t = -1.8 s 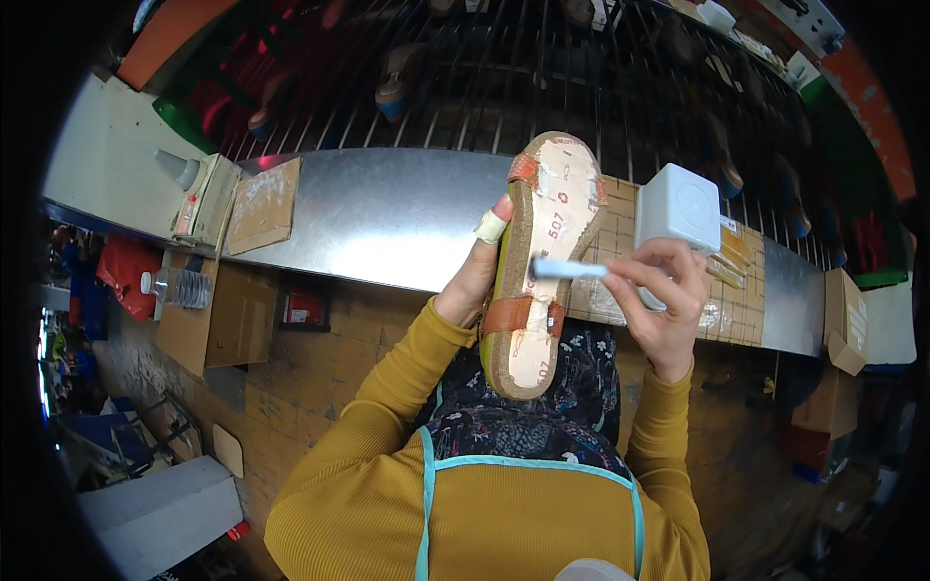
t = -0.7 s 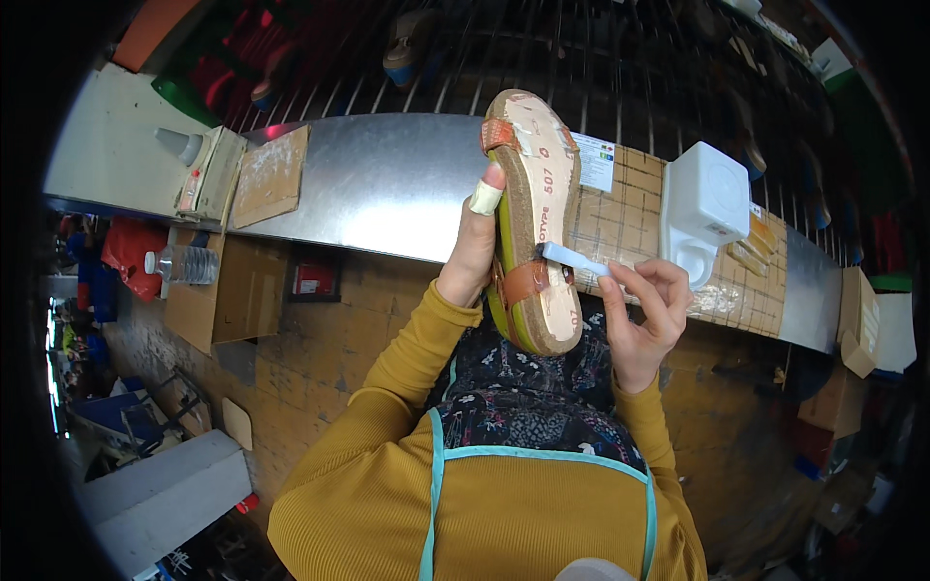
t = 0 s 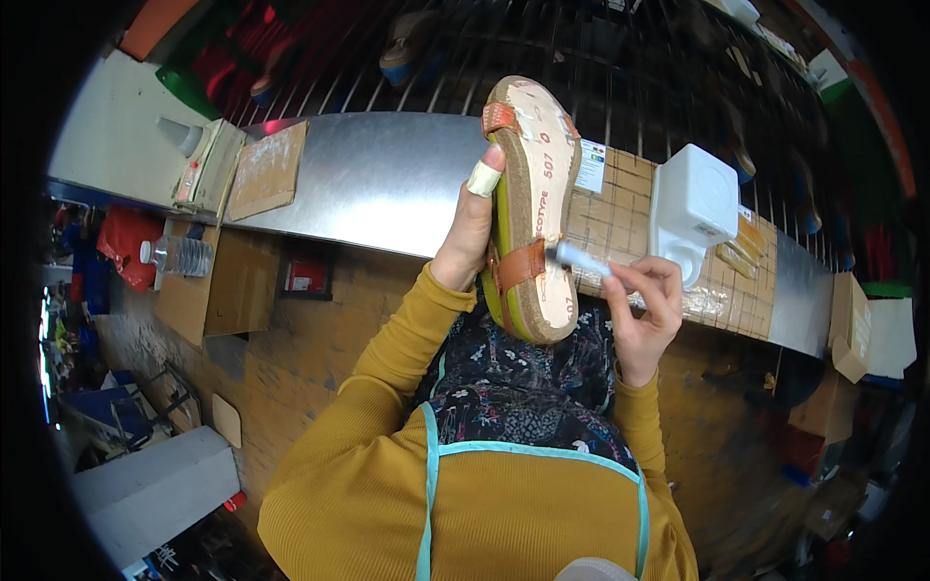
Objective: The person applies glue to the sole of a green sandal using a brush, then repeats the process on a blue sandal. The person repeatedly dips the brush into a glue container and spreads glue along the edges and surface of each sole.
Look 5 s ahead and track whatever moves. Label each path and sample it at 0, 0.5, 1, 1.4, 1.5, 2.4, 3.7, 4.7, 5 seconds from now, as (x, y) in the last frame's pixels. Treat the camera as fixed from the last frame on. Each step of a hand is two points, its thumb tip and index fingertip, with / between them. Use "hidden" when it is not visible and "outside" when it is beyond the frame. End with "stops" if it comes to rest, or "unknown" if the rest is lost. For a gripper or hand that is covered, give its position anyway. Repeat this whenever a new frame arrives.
green sandal with brown straps: (529, 211) (498, 195) (503, 194) (505, 189) (509, 189) (532, 208) (549, 225) (525, 208) (541, 223)
pale blue glue brush: (593, 264) (573, 285) (580, 279) (591, 314) (587, 321) (569, 323) (586, 308) (561, 311) (588, 245)
left hand: (492, 143)/(539, 143) (450, 155)/(503, 148) (453, 140)/(507, 137) (454, 118)/(516, 116) (460, 118)/(520, 117) (490, 127)/(550, 137) (505, 147)/(567, 155) (481, 138)/(537, 140) (504, 163)/(553, 165)
right hand: (598, 281)/(611, 265) (587, 303)/(597, 287) (585, 301)/(600, 282) (591, 322)/(610, 305) (590, 328)/(608, 311) (577, 331)/(592, 315) (587, 322)/(603, 305) (570, 320)/(580, 306) (595, 263)/(610, 248)

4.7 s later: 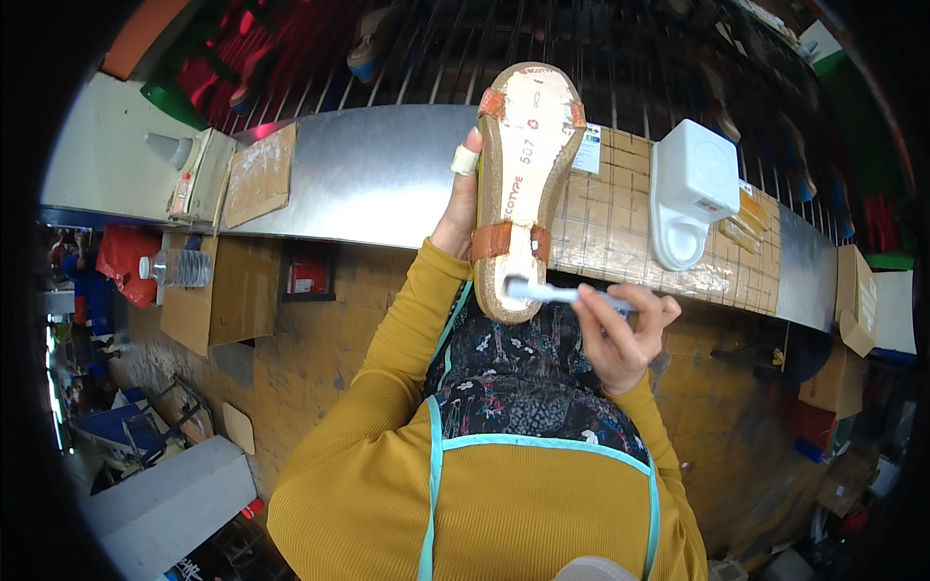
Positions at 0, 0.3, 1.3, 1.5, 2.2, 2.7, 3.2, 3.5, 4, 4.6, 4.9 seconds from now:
green sandal with brown straps: (522, 192) (541, 205) (531, 206) (527, 201) (486, 135) (475, 58) (494, 62) (509, 50) (505, 43) stops
blue sandal with brown straps: (718, 107) (718, 107) (718, 107) (718, 107) (718, 107) (718, 107) (718, 107) (718, 107) (705, 91) (732, 102) (800, 146)
pale blue glue brush: (565, 295) (589, 226) (620, 170) (597, 187) (789, 279) (779, 265) (736, 140) (738, 145) (752, 128) (794, 131) (857, 243)
left hand: (472, 123)/(530, 122) (497, 146)/(549, 147) (516, 153)/(533, 173) (509, 154)/(526, 172) (451, 123)/(503, 134) (463, 65)/(491, 66) (462, 74)/(489, 69) (459, 68)/(480, 76) (492, 98)/(496, 94) (521, 98)/(548, 93) (581, 120)/(605, 103)
right hand: (575, 304)/(584, 289) (597, 244)/(611, 228) (592, 192)/(593, 194) (537, 237)/(577, 180) (764, 257)/(764, 265) (762, 247)/(759, 256) (724, 118)/(718, 131) (721, 129)/(713, 130) (723, 120)/(739, 134) (755, 108)/(775, 133) (823, 225)/(833, 235)

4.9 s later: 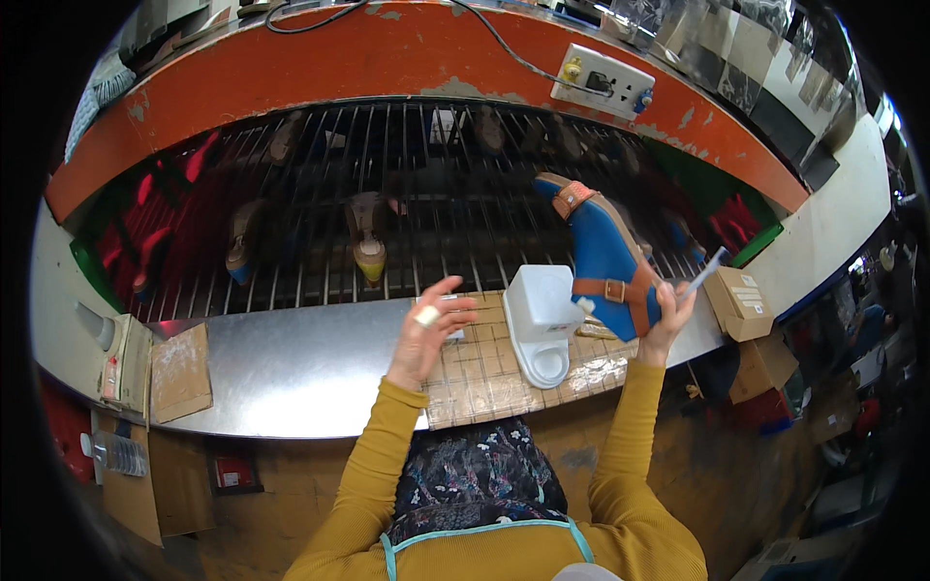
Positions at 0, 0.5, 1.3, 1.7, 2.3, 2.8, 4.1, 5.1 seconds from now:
blue sandal with brown straps: (606, 259) (427, 439) (407, 460) (334, 466) (316, 416) (350, 402) (409, 394) (385, 361)
pale blue glue brush: (699, 277) (509, 359) (563, 380) (576, 367) (572, 371) (580, 375) (453, 305) (440, 303)
left hand: (439, 305)/(456, 278) (434, 468)/(436, 410) (397, 495)/(421, 437) (297, 505)/(311, 409) (358, 466)/(267, 404) (374, 423)/(315, 376) (416, 391)/(401, 382) (396, 361)/(375, 346)
right hand: (662, 287)/(677, 285) (491, 395)/(487, 376) (575, 383)/(571, 386) (582, 373)/(585, 372) (580, 376)/(584, 376) (589, 377)/(586, 385) (465, 313)/(470, 298) (450, 308)/(453, 292)

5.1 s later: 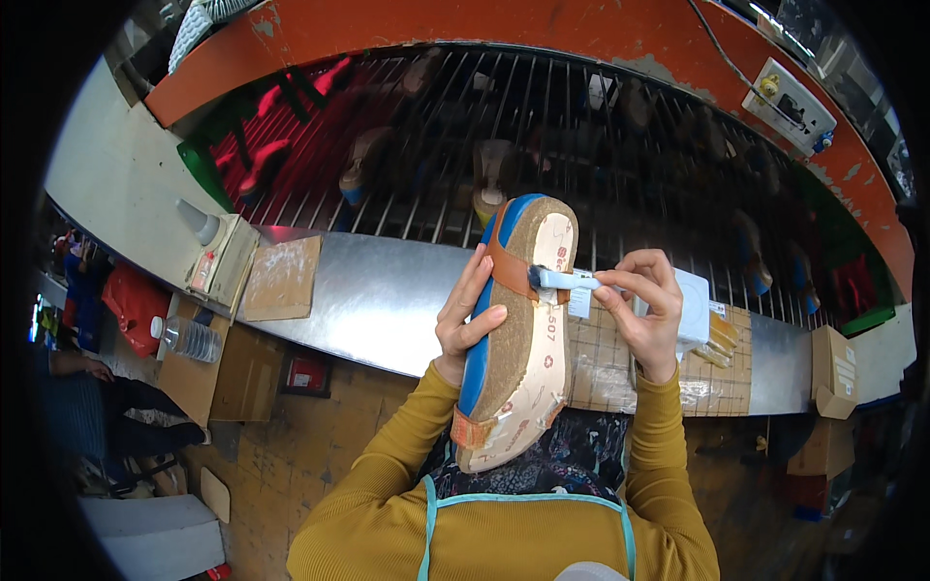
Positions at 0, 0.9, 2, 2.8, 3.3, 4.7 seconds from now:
blue sandal with brown straps: (516, 331) (510, 323) (518, 323) (532, 316) (531, 314) (521, 307)
pale blue glue brush: (583, 283) (581, 340) (580, 334) (580, 378) (584, 379) (592, 354)
left hand: (521, 327)/(508, 310) (502, 316)/(493, 298) (522, 315)/(511, 301) (539, 306)/(524, 278) (535, 299)/(527, 273) (531, 303)/(529, 273)
right hand: (591, 291)/(598, 276) (591, 347)/(596, 331) (588, 345)/(596, 329) (582, 385)/(597, 371) (592, 384)/(605, 372) (599, 372)/(607, 361)

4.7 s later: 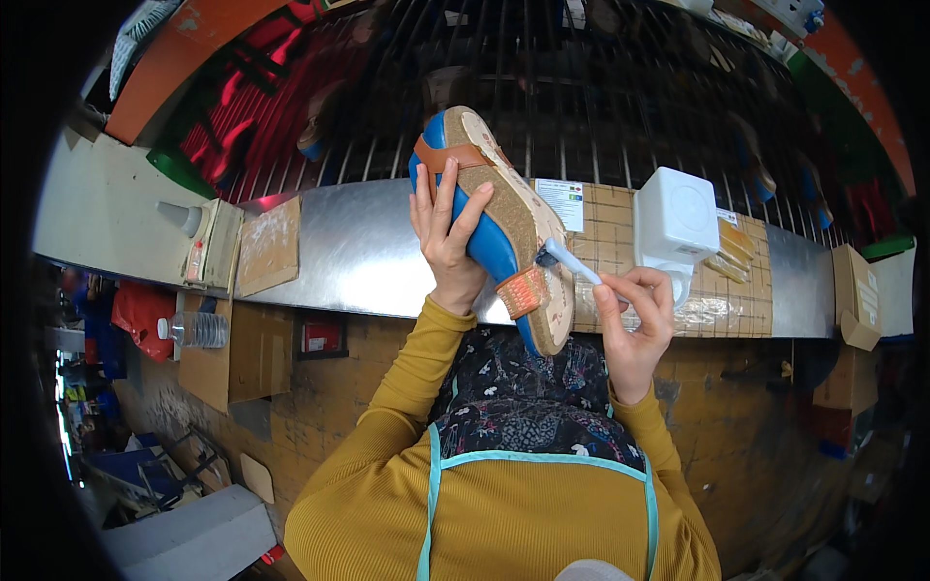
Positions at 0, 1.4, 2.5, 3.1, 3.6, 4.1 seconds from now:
blue sandal with brown straps: (497, 225) (501, 215) (507, 213) (502, 227) (513, 240) (515, 239)
pale blue glue brush: (584, 270) (586, 310) (581, 315) (576, 317) (582, 310) (585, 330)
left hand: (510, 220)/(497, 186) (519, 208)/(474, 163) (523, 212)/(485, 154) (524, 218)/(492, 155) (560, 251)/(525, 164) (552, 260)/(518, 169)
right hand: (595, 290)/(602, 276) (596, 322)/(612, 304) (596, 319)/(613, 303) (590, 323)/(604, 309) (584, 315)/(601, 298) (596, 331)/(612, 321)

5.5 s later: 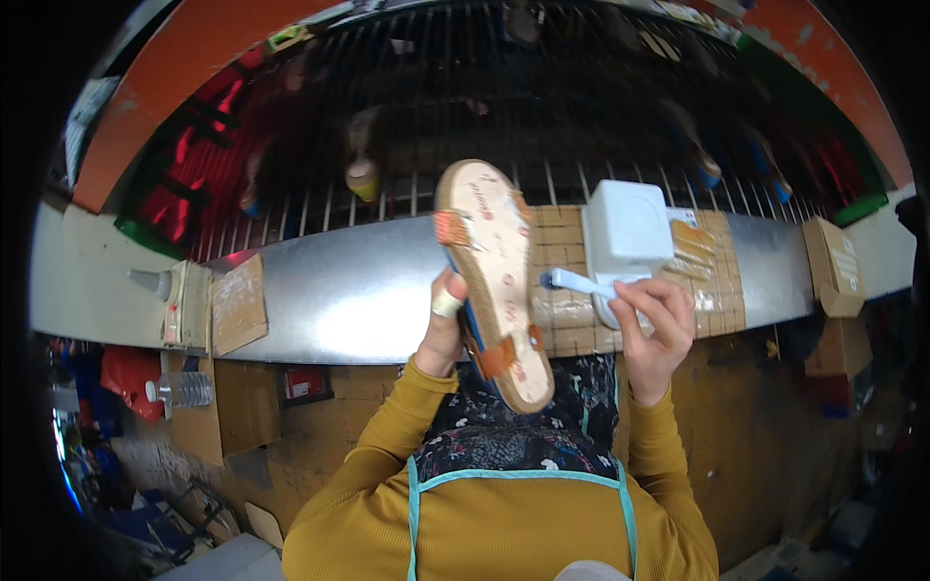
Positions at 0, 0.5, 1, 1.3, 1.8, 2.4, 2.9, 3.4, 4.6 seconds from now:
blue sandal with brown straps: (491, 283) (484, 297) (474, 296) (476, 295) (483, 298) (486, 304) (485, 295) (476, 289) (456, 287)
pale blue glue brush: (596, 288) (526, 275) (509, 244) (518, 256) (532, 239) (537, 250) (531, 283) (527, 305) (520, 326)
left hand: (449, 276)/(491, 252) (478, 319)/(475, 269) (471, 322)/(464, 270) (451, 301)/(475, 258) (462, 283)/(489, 259) (459, 267)/(499, 263) (448, 253)/(491, 244) (430, 241)/(481, 229) (414, 260)/(444, 240)
right hand: (608, 301)/(618, 287) (548, 292)/(552, 273) (533, 264)/(539, 245) (534, 265)/(539, 247) (551, 255)/(557, 237) (546, 257)/(549, 239) (542, 289)/(548, 272) (537, 310)/(541, 295) (536, 335)/(537, 323)

